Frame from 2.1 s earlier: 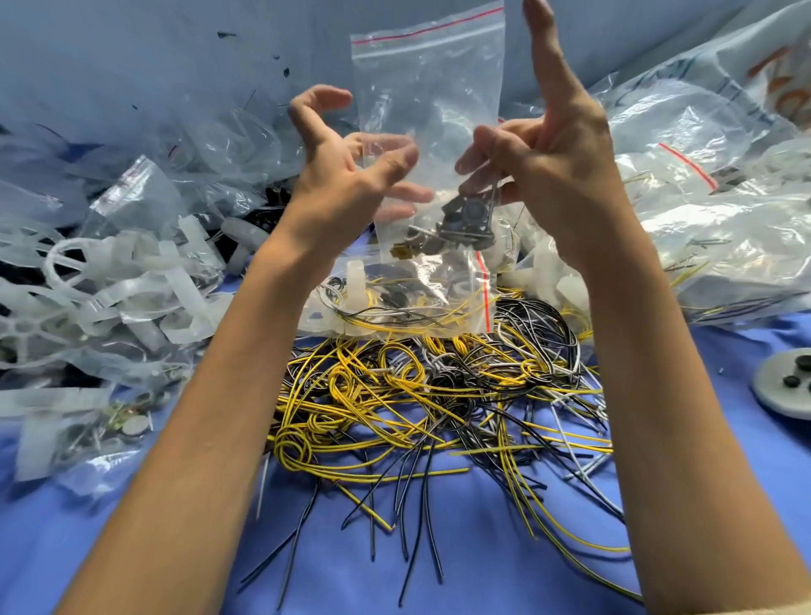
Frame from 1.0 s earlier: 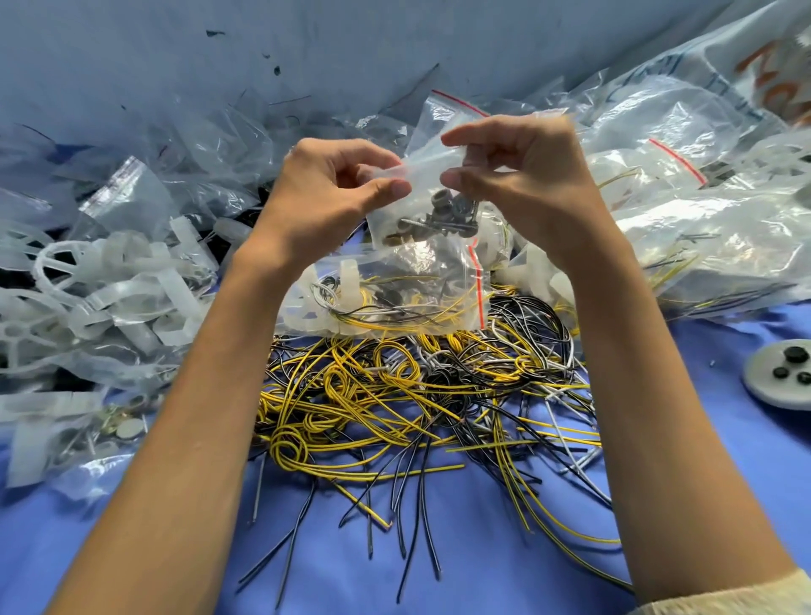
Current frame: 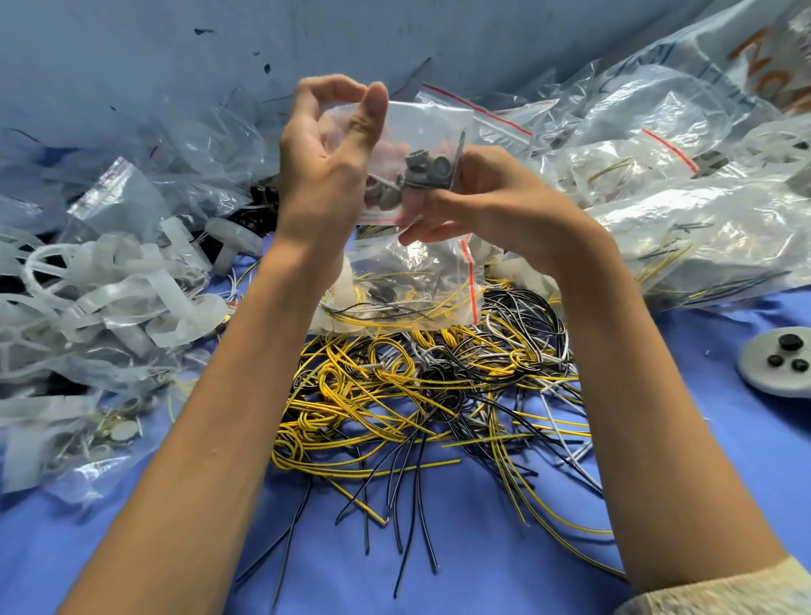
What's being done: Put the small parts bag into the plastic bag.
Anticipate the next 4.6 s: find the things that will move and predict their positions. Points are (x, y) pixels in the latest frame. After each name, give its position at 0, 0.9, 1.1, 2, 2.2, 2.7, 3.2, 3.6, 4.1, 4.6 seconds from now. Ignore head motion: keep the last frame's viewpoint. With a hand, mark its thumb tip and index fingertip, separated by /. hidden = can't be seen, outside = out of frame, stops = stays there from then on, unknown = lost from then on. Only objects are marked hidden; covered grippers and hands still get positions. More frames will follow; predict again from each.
small zip bag of metal parts: (412, 162) (415, 132) (417, 131) (424, 171) (428, 174) (428, 170) (433, 171) (438, 183) (538, 202) (480, 242)
large zip bag with white wheels and wires: (395, 287) (395, 287) (395, 287) (395, 287) (395, 287) (395, 287) (395, 287) (395, 287) (296, 285) (295, 282)
left hand: (384, 88)/(371, 95) (413, 170)/(399, 142) (411, 174)/(402, 142) (398, 164)/(423, 141) (386, 173)/(424, 160) (438, 196)/(429, 155) (435, 172)/(435, 160) (441, 174)/(440, 166) (509, 283)/(500, 271) (495, 276)/(456, 264)
right hand: (405, 205)/(395, 205) (429, 173)/(423, 147) (435, 173)/(433, 143) (455, 160)/(438, 124) (455, 155)/(439, 141) (462, 166)/(437, 158) (441, 170)/(441, 156) (445, 174)/(448, 161) (553, 190)/(554, 181) (465, 267)/(447, 244)

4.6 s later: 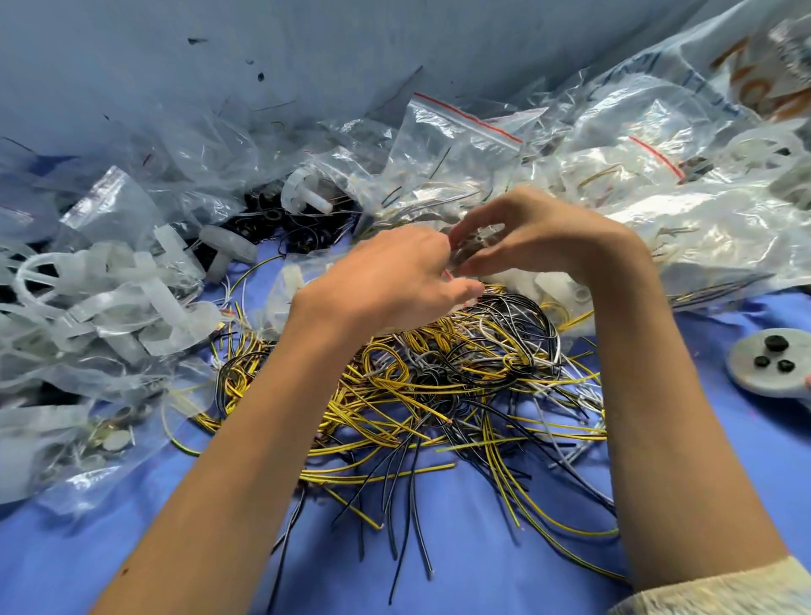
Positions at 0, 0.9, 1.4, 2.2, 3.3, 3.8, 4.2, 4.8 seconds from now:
small zip bag of metal parts: (471, 247) (420, 271) hidden hidden hidden hidden hidden hidden
large zip bag with white wheels and wires: (289, 289) (379, 282) (379, 290) (366, 296) (350, 289) (345, 295) (357, 318) (357, 318)
knotted yellow wire bundle: (388, 364) (388, 364) (388, 364) (388, 364) (380, 347) (442, 300) (452, 288) (463, 280)
left hand: (487, 281)/(449, 269) (411, 201)/(417, 189) (443, 218)/(446, 217) (445, 223)/(449, 226) (423, 229)/(405, 233) (379, 238)/(416, 239) (432, 285)/(438, 268) (459, 284)/(435, 297)
right hand: (458, 272)/(439, 249) (434, 278)/(398, 256) (420, 277)/(419, 296) (385, 289)/(376, 285) (377, 337)/(390, 326) (449, 293)/(437, 307) (452, 265)/(434, 270) (456, 258)/(436, 259)

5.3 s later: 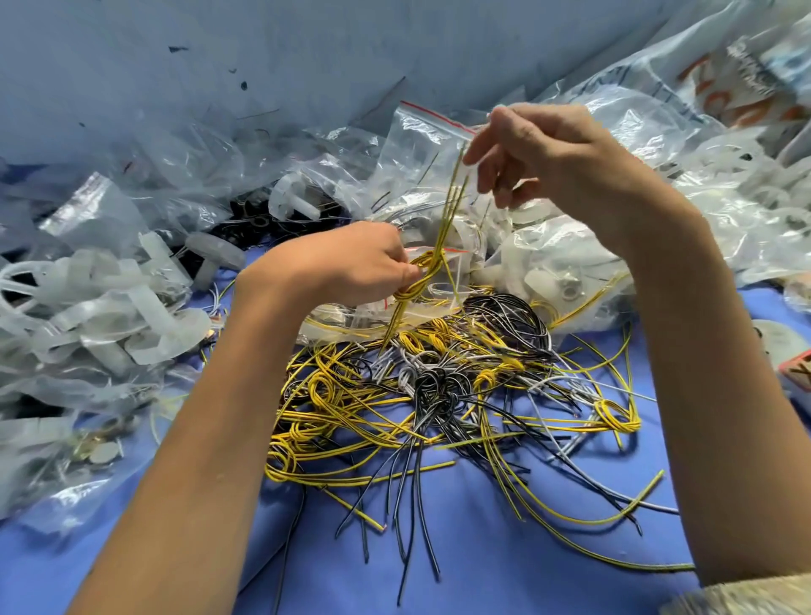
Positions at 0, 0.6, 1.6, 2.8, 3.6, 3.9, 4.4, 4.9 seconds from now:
large zip bag with white wheels and wires: (367, 314) (367, 314) (367, 314) (367, 314) (406, 311) (365, 267) (354, 257) (361, 266)
knotted yellow wire bundle: (424, 266) (415, 263) (405, 233) (421, 216) (478, 235) (432, 275) (360, 281) hidden
left hand: (420, 262)/(386, 290) (405, 258)/(376, 289) (423, 189)/(411, 296) (437, 256)/(428, 278) (418, 311)/(443, 297) (327, 211)/(352, 218) (318, 148)/(334, 138) (348, 134)/(354, 135)
right hand: (489, 115)/(468, 165) (427, 289)/(441, 299) (413, 235)/(417, 236) (385, 217)/(388, 210) (461, 253)/(480, 265) (429, 281)/(454, 286) (394, 266)/(379, 181) (380, 236)/(393, 180)

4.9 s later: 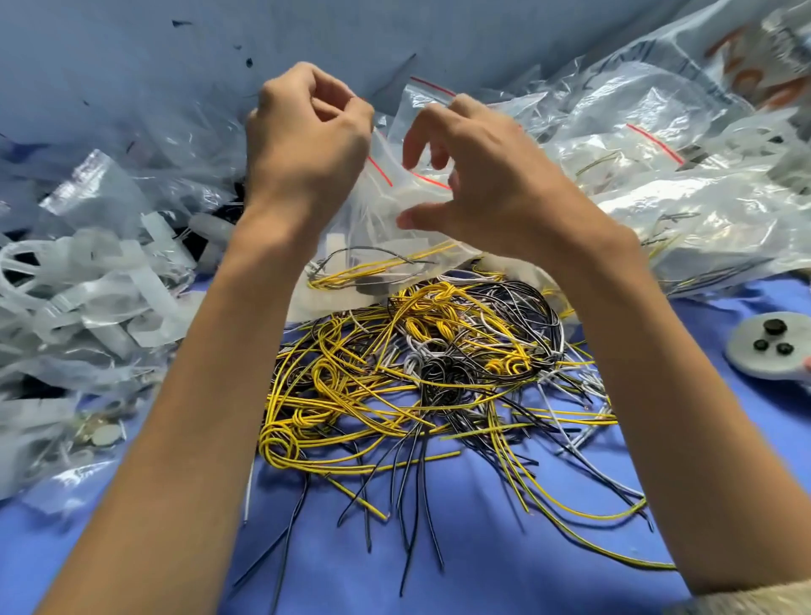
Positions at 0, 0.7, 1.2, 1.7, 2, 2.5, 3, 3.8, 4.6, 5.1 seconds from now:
large zip bag with white wheels and wires: (367, 247) (389, 269) (404, 360) (406, 359) (397, 339) (395, 344) (399, 348) (400, 351) stops
left hand: (355, 106)/(361, 108) (378, 287)/(342, 275) (387, 179)/(366, 197) (352, 229)/(339, 256) (328, 184)/(322, 185) (309, 201)/(295, 175) (330, 201)/(321, 189) (350, 213)/(350, 222) (363, 208)/(360, 221) (362, 220)/(361, 224)
right hand: (388, 217)/(402, 157) (421, 200)/(447, 205) (449, 211)/(458, 218) (459, 189)/(467, 211) (472, 186)/(480, 189) (477, 204)/(479, 219) (455, 210)/(460, 219) (453, 212)/(456, 222) (443, 202)/(444, 212) (448, 211)/(447, 222)

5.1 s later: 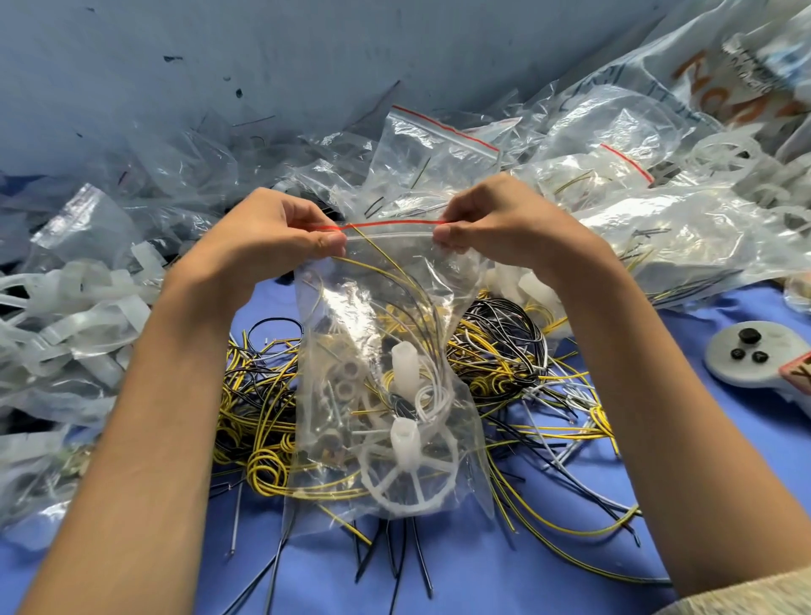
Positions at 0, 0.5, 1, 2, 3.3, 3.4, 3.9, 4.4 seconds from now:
left hand: (346, 245)/(344, 249) (372, 231)/(364, 248) (372, 240)/(369, 246) (378, 260)/(387, 240) (379, 238)/(373, 230) (378, 239)/(368, 231) (370, 241)/(369, 233) (369, 235)/(365, 231)
right hand: (429, 234)/(428, 244) (422, 234)/(426, 243) (412, 242)/(412, 244) (404, 237)/(403, 236) (411, 235)/(408, 233) stops

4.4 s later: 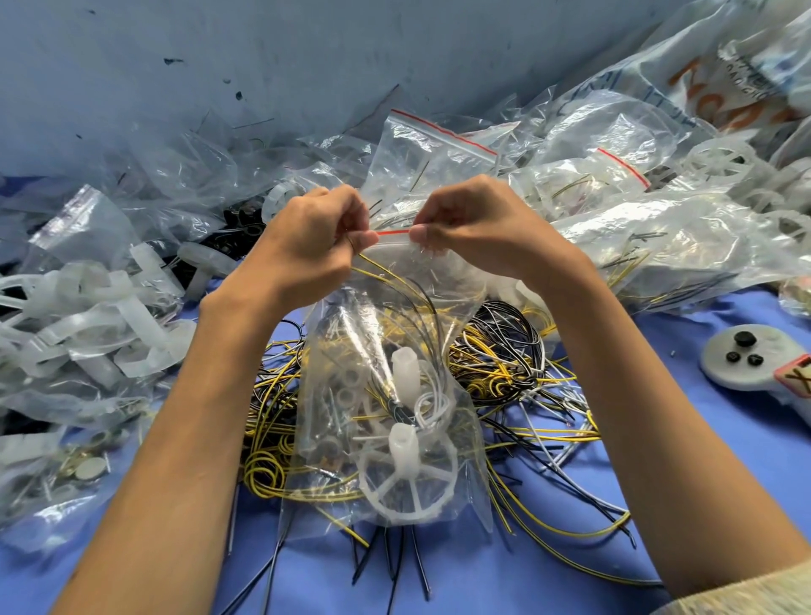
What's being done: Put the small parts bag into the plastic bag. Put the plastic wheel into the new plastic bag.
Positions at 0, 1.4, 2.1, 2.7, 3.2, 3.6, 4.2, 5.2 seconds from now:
large zip bag with white wheels and wires: (387, 383) (387, 385) (388, 386) (388, 386) (388, 386) (386, 387) (441, 202) (507, 189)
empty clear zip bag: (85, 228) (85, 228) (85, 228) (85, 228) (85, 228) (85, 228) (85, 228) (79, 209)
left hand: (368, 238)/(364, 234) (383, 248)/(386, 241) (385, 248)/(390, 242) (352, 255)/(365, 244) (320, 262)/(342, 254) (340, 257)/(328, 275) (355, 195)/(349, 200) (187, 244)/(145, 219)
right hand: (408, 235)/(407, 235) (397, 248)/(397, 248) (413, 237)/(409, 234) (430, 240)/(420, 236) (447, 241)/(432, 239) (393, 267)/(407, 265) (507, 151)/(508, 155) (412, 264)/(421, 239)

